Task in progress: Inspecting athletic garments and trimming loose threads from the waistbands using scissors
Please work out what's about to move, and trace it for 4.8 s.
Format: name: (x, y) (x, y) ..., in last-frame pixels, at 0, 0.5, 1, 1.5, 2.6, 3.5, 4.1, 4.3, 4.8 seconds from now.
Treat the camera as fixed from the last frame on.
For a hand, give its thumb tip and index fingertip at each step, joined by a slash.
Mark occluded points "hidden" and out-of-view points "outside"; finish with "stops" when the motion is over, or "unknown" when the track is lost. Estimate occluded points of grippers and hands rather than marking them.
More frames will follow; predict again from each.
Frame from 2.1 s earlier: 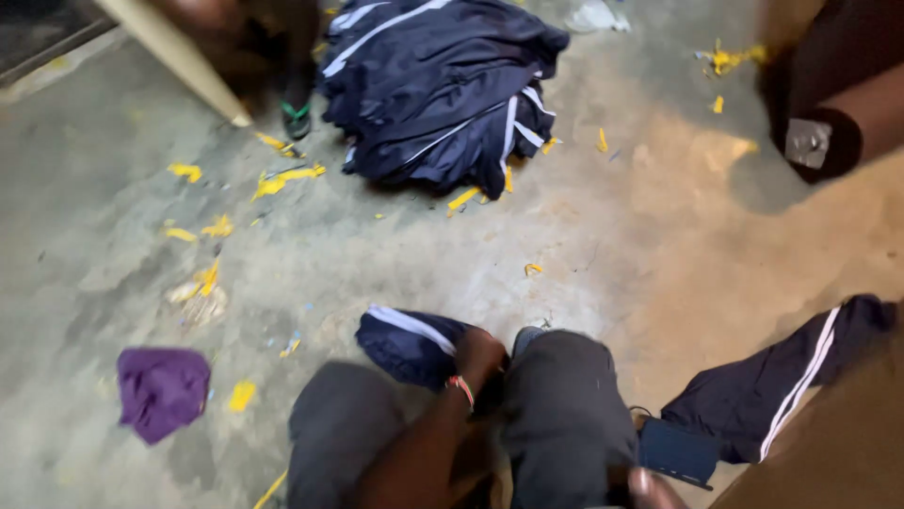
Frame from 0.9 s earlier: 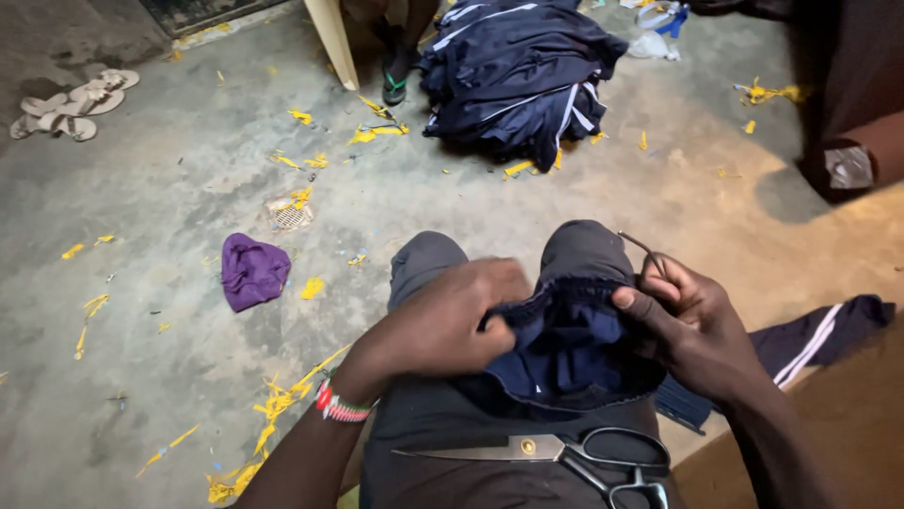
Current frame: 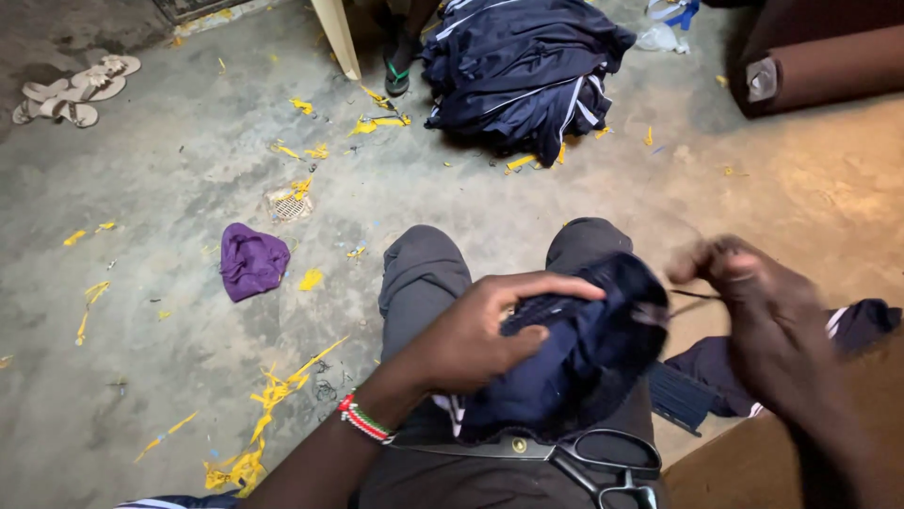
navy shorts with white stripes: (572, 353) (568, 357) (568, 348) (558, 359) (563, 342) (580, 342) (612, 292) (614, 297) (612, 303)
metal threading needle with dark drawstring: (695, 294) (598, 321) (635, 317) (528, 313) hidden hidden hidden hidden hidden
left hand: (536, 337)/(601, 301) (554, 354)/(597, 305) (594, 348)/(631, 311) (561, 317)/(557, 318) (518, 320)/(547, 306) (580, 323)/(553, 346) (590, 256)/(583, 251) (593, 257)/(589, 250) (543, 274)/(559, 258)
right hand: (703, 268)/(689, 302) (648, 322)/(711, 364) (601, 331)/(617, 301) (562, 302)/(550, 281) (599, 308)/(614, 317) (650, 280)/(594, 317) (626, 255)/(643, 268) (630, 248)/(646, 251) (698, 243)/(693, 259)

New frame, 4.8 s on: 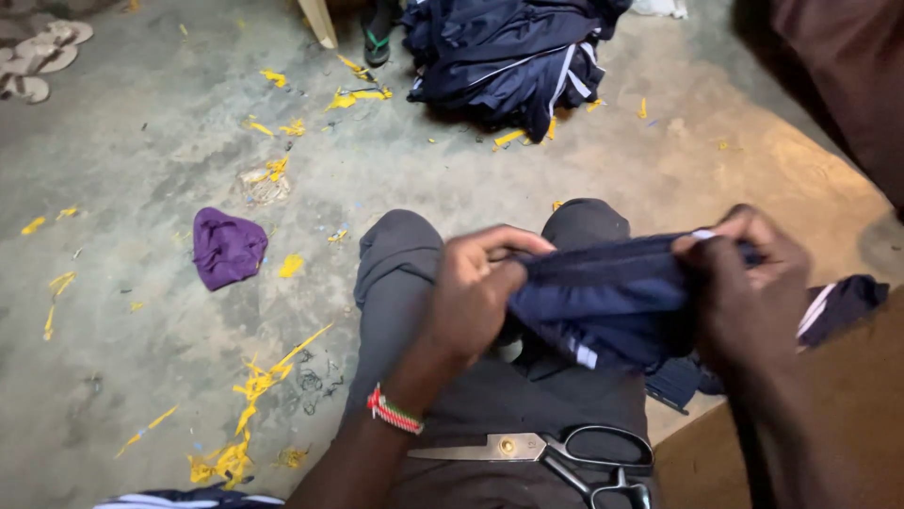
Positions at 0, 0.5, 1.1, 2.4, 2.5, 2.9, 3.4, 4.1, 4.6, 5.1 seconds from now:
navy shorts with white stripes: (607, 304) (594, 337) (581, 358) (578, 292) (583, 291) (493, 263) (473, 250) (482, 229) (506, 305) (520, 325)
left hand: (532, 274)/(549, 255) (574, 302)/(568, 293) (578, 299)/(575, 317) (551, 285)/(553, 321) (546, 265)/(553, 297) (445, 227)/(421, 261) (461, 220)/(444, 243) (466, 214)/(462, 213) (489, 279)/(486, 281) (448, 323)/(466, 301)
right hand: (703, 236)/(697, 255) (599, 279)/(609, 275) (645, 270)/(580, 300) (699, 274)/(698, 267) (694, 269)/(703, 266) (585, 221)/(608, 193) (495, 233)/(514, 194) (495, 218)/(510, 211) (514, 279)/(521, 257) (565, 284)/(571, 278)

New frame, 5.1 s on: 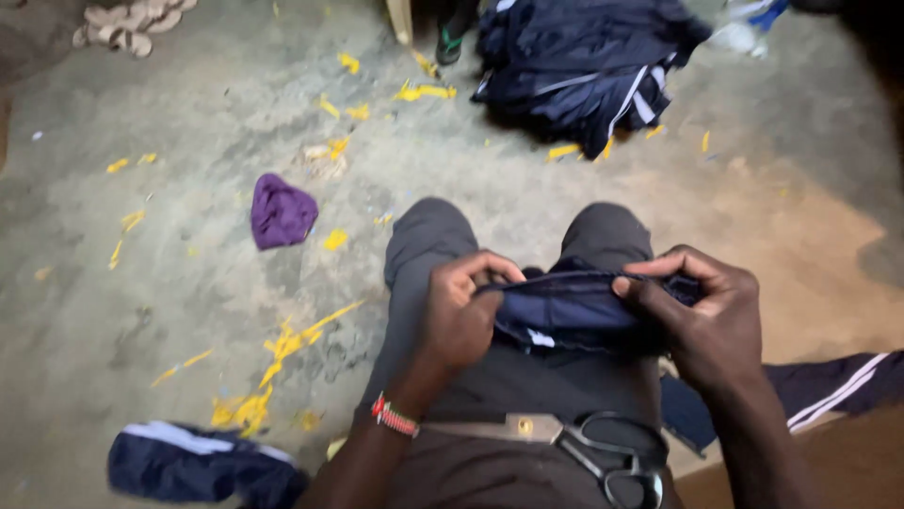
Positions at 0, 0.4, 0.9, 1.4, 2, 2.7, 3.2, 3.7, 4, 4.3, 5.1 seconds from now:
navy shorts with white stripes: (572, 311) (596, 332) (575, 303) (566, 322) (683, 311) (698, 267) (682, 278) (633, 274) (633, 260) (647, 272) (594, 261)
left hand: (502, 298)/(523, 280) (589, 294)/(580, 301) (523, 299)/(543, 273) (581, 306)/(579, 300) (575, 262)/(545, 310) (638, 271)/(596, 311) (686, 273)/(677, 271) (562, 251)/(592, 230) (588, 234)/(611, 207) (602, 238)/(589, 235) (509, 230)/(535, 224)
right hand: (624, 280)/(630, 276) (575, 300)/(571, 262) (600, 265)/(614, 262) (594, 252)/(571, 276) (837, 256)/(844, 250) (734, 335)/(804, 216) (698, 232)/(681, 223) (669, 232)/(683, 228) (689, 209)/(698, 212) (707, 210)/(719, 220) (698, 221)/(712, 242)

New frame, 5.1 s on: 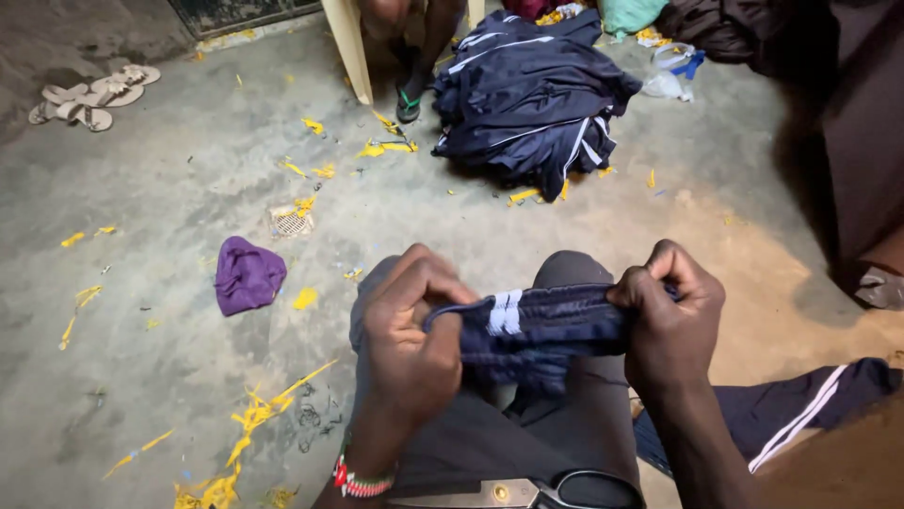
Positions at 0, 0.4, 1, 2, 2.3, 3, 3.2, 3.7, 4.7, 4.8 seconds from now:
navy shorts with white stripes: (537, 336) (554, 349) (549, 355) (567, 328) (517, 343) (537, 319) (524, 313) (543, 320) (530, 316) (539, 327)
left hand: (451, 318)/(473, 312) (541, 322)/(509, 349) (527, 317)/(523, 326) (477, 320)/(475, 354) (453, 295)/(492, 308) (502, 286)/(498, 283) (490, 279)/(493, 270) (509, 295)/(510, 286) (467, 305)/(481, 285) (507, 301)/(510, 287)
right hand: (630, 286)/(644, 306) (610, 286)/(618, 307) (558, 309)/(579, 318) (657, 253)/(660, 268) (598, 288)/(596, 278) (565, 280)/(569, 284) (528, 279)/(524, 255) (576, 285)/(579, 283) (587, 268)/(601, 275) (575, 275)/(587, 281)

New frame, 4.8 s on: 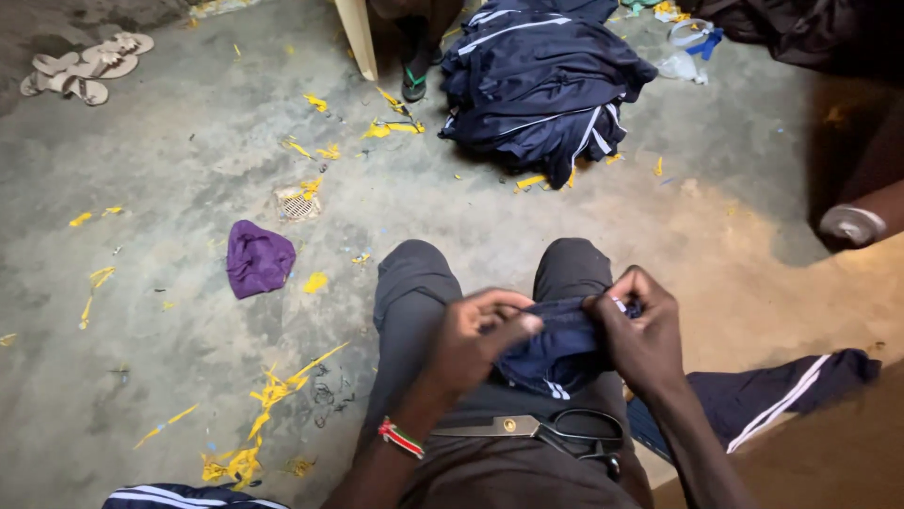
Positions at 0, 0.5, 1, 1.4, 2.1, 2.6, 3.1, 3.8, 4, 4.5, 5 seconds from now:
navy shorts with white stripes: (554, 346) (568, 365) (565, 381) (551, 377) (530, 357) (551, 338) (578, 340) (515, 338) (550, 345) (528, 340) (453, 294)
metal threading needle with dark drawstring: hidden hidden hidden hidden hidden (614, 298) (753, 277) (648, 251) (697, 248) (721, 279) hidden
left hand: (525, 322)/(527, 308) (548, 332)/(543, 333) (541, 362)/(547, 335) (544, 324)/(545, 326) (524, 260)/(551, 305) (591, 308)/(545, 271) (561, 374)/(556, 354) (587, 354)/(557, 368) (599, 381)/(578, 388) (540, 374)/(501, 377) (437, 268)/(433, 274)
right hand: (590, 298)/(601, 304) (577, 304)/(594, 316) (544, 336)/(561, 329) (559, 321)/(564, 319) (570, 300)/(558, 280) (616, 284)/(568, 274) (783, 259)/(754, 268) (641, 265)/(655, 262) (678, 254)/(675, 248) (748, 252)/(761, 256) (717, 328)/(705, 344)

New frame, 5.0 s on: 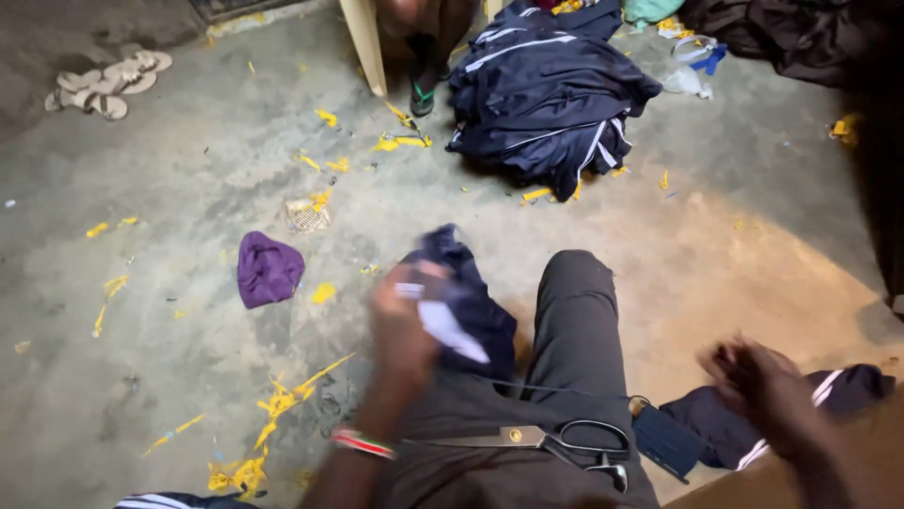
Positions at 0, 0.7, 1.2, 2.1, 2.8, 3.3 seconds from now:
navy shorts with white stripes: (463, 311) (560, 373) (554, 356) (534, 341) (528, 358) (592, 367)
metal threading needle with dark drawstring: hidden hidden hidden hidden (759, 380) (812, 343)
left hand: (448, 285)/(444, 291) (521, 313)/(534, 316) (544, 341)/(547, 290) (398, 273)/(381, 278) (323, 266)/(297, 261) (387, 304)/(363, 318)
right hand: (726, 345)/(715, 361) (605, 353)/(600, 342) (593, 336)/(596, 313) (632, 397)/(687, 376) (751, 433)/(774, 431) (802, 369)/(831, 387)

